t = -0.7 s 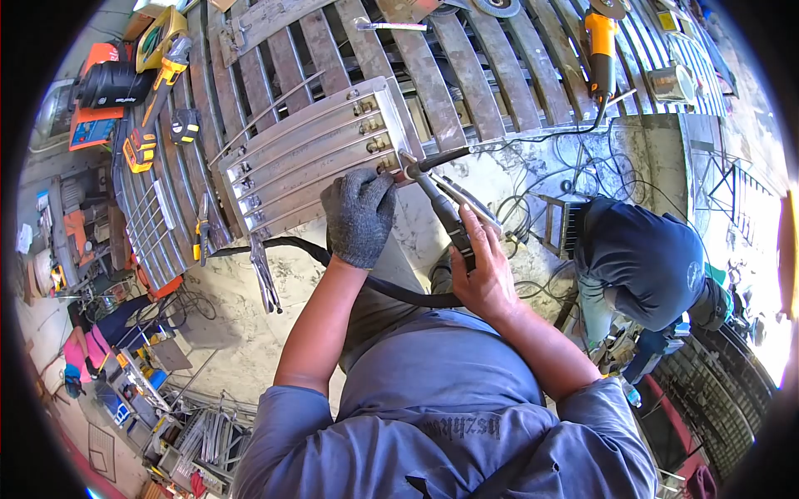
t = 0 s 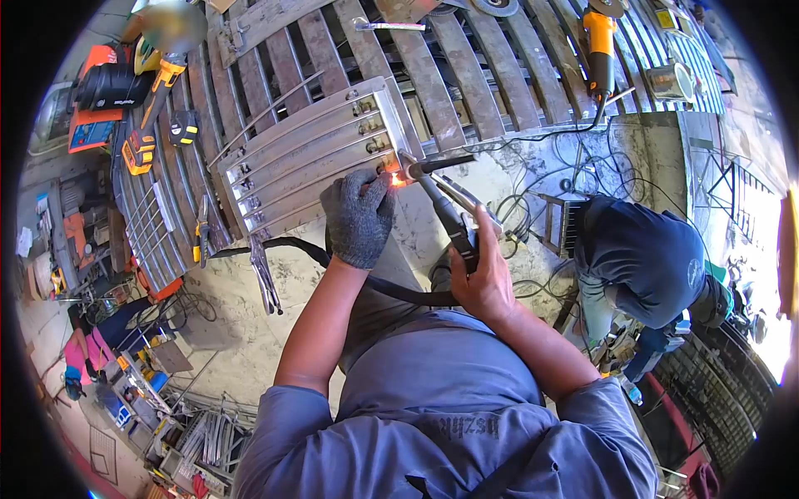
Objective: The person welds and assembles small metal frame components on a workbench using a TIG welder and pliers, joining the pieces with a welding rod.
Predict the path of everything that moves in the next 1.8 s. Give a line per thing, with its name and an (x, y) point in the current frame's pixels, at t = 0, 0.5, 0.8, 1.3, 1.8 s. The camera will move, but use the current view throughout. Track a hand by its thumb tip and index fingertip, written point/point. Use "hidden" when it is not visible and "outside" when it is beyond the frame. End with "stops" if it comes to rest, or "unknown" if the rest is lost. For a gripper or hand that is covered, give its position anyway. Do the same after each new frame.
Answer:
black TIG welding torch: (444, 210) (476, 214) (509, 216) (467, 256) (412, 247)
left hand: (394, 191)/(388, 177) (380, 204)/(376, 186) (397, 216)/(391, 199) (381, 298)/(373, 286) (316, 339)/(301, 325)
right hand: (457, 252)/(482, 205) (479, 264)/(517, 221) (516, 261)/(548, 216) (511, 285)/(486, 245) (458, 280)/(419, 233)

